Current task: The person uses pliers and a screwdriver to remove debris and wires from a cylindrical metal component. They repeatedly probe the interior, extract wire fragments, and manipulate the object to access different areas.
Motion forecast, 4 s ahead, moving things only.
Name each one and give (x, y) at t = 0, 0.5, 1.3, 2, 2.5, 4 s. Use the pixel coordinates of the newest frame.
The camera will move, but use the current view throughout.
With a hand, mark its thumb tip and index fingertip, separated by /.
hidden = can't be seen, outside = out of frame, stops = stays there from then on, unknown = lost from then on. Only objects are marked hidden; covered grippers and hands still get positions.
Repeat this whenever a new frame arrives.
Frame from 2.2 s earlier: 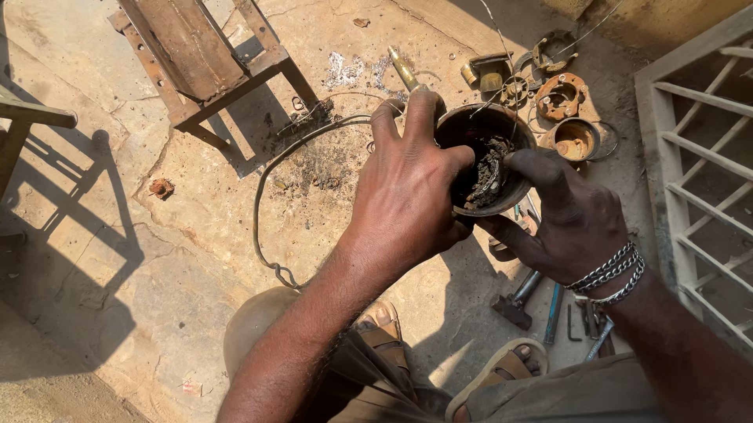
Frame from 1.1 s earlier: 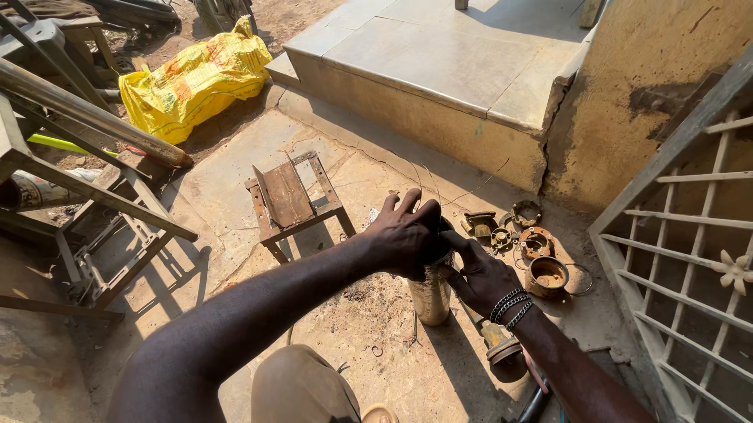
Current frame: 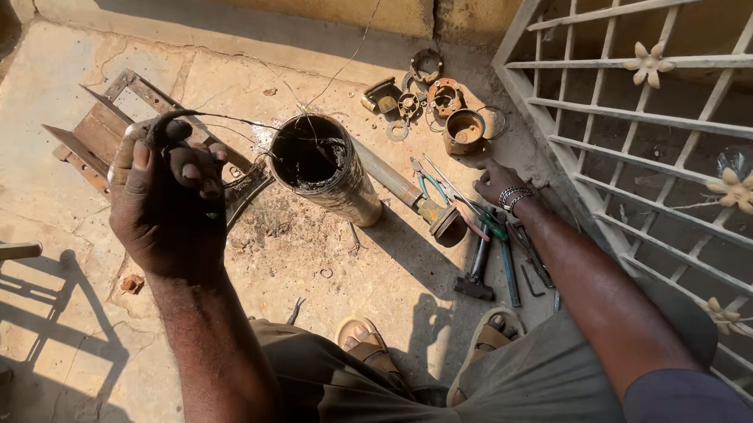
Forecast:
teal-handled cutting pliers: (438, 186) (438, 186) (427, 198) (445, 186) (511, 85) (347, 204)
left hand: (143, 142)/(180, 127) (192, 134)/(239, 118) (195, 163)/(240, 157) (207, 176)/(247, 177) (202, 162)/(246, 151) (282, 194)/(297, 176)
right hand: (472, 187)/(477, 166) (421, 183)/(426, 157) (434, 187)/(440, 173) (453, 171)/(464, 178) (517, 136)/(499, 112) (397, 240)/(357, 193)

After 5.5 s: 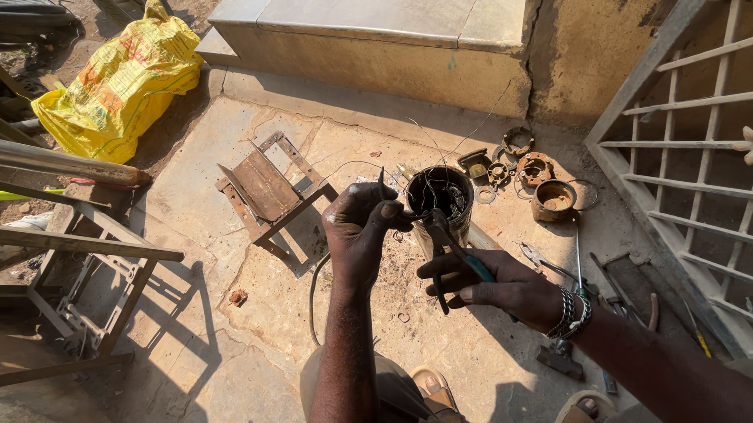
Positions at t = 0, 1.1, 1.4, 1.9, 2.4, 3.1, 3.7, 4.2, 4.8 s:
teal-handled cutting pliers: (451, 251) (570, 265) (558, 259) stops
left hand: (392, 202)/(392, 194) (416, 212)/(406, 195) (424, 181)/(409, 180) (336, 186)/(342, 190) (413, 197)/(398, 178) (414, 196)/(407, 173) (408, 184)/(392, 139) (366, 159)/(335, 119) (392, 188)/(389, 172)
right hand: (466, 294)/(432, 266) (553, 261)/(573, 226) (487, 188)/(491, 172) (431, 185)/(438, 179) (429, 118)/(427, 111) (441, 184)/(440, 176) (441, 73)/(457, 25) (450, 162)/(438, 147) (422, 188)/(421, 177)

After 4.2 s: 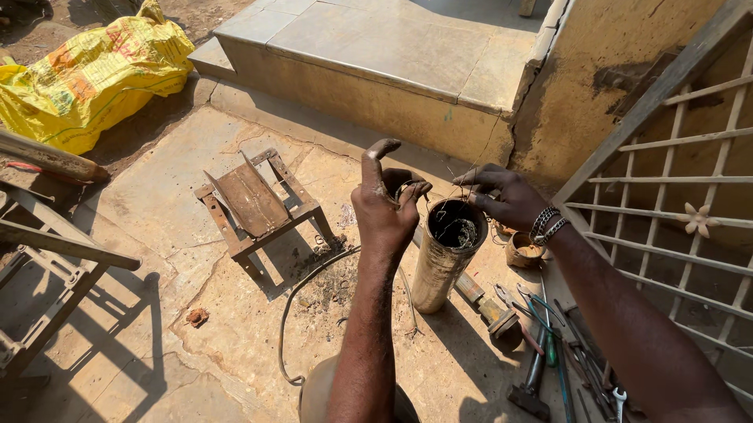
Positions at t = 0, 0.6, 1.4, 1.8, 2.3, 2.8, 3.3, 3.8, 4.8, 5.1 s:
cylindrical metal motor casing: (444, 256) (444, 256) (444, 256) (444, 256) (444, 256) (450, 250) (457, 325) (484, 393) (474, 263) (472, 276)
left hand: (413, 183)/(395, 142) (421, 215)/(420, 200) (437, 241)/(425, 205) (420, 196)/(412, 194) (417, 182)/(416, 174) (412, 183)/(434, 179) (442, 264)/(459, 277) (468, 317)/(470, 326) (441, 239)/(457, 244) (436, 227)/(454, 235)
right hand: (471, 199)/(460, 184) (444, 219)/(443, 209) (562, 13)/(569, 7) (497, 214)/(497, 199) (461, 205)/(458, 188) (488, 206)/(459, 210) (472, 263)/(463, 266) (465, 328)/(471, 313) (458, 304)/(462, 243) (463, 294)/(454, 255)

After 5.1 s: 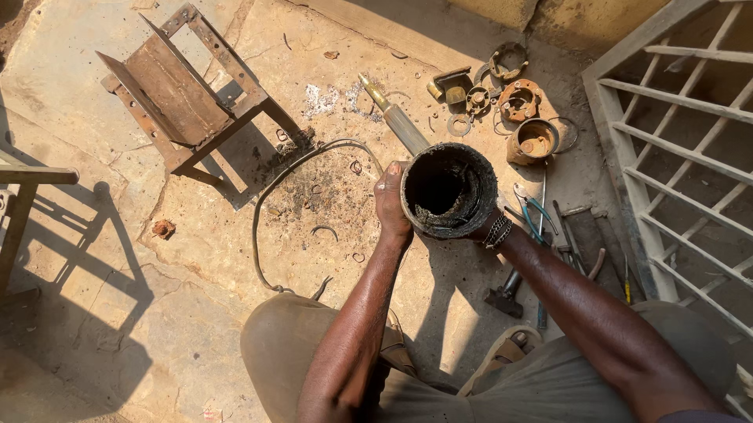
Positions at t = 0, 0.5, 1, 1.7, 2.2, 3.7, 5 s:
cylindrical metal motor casing: (447, 194) (440, 198) (425, 194) (439, 179) (431, 176) (418, 199) (463, 180)
long grey electrical cable: (296, 162) (295, 164) (317, 141) (487, 72) (446, 71) (327, 139) (327, 139)
left hand: (391, 160)/(418, 163) (423, 160)/(441, 142) (410, 162)/(409, 155) (400, 175)/(413, 158) (405, 156)/(422, 133) (435, 135)/(436, 106) (462, 236)/(414, 118)
right hand: (427, 231)/(421, 182) (400, 179)/(381, 168) (381, 162)/(379, 160) (595, 110)/(595, 100) (532, 107)/(527, 86) (580, 218)/(572, 184) (508, 228)/(508, 215)

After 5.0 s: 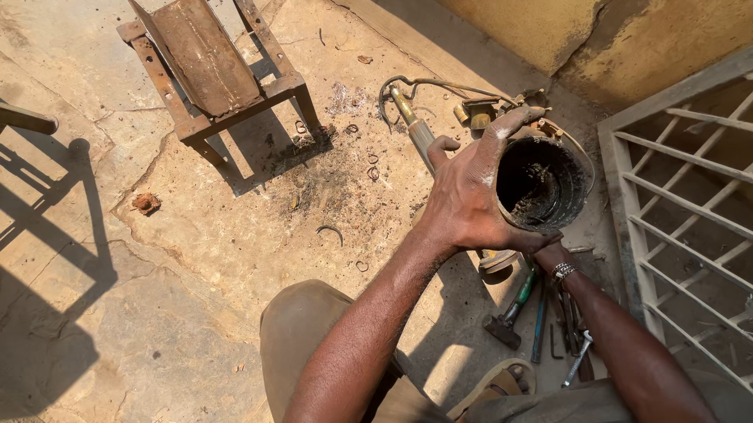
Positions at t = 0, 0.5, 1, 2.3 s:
cylindrical metal motor casing: (524, 194) (502, 195) (498, 198) (521, 196)
pink-handled combination pliers: hidden (626, 180) (635, 166) (604, 163)
left hand: (548, 244)/(530, 110) (577, 210)/(513, 116) (572, 222)/(520, 109) (563, 155)/(573, 101)
right hand: (525, 256)/(524, 243) (601, 223)/(610, 189) (711, 215)/(698, 160) (622, 235)/(609, 166)

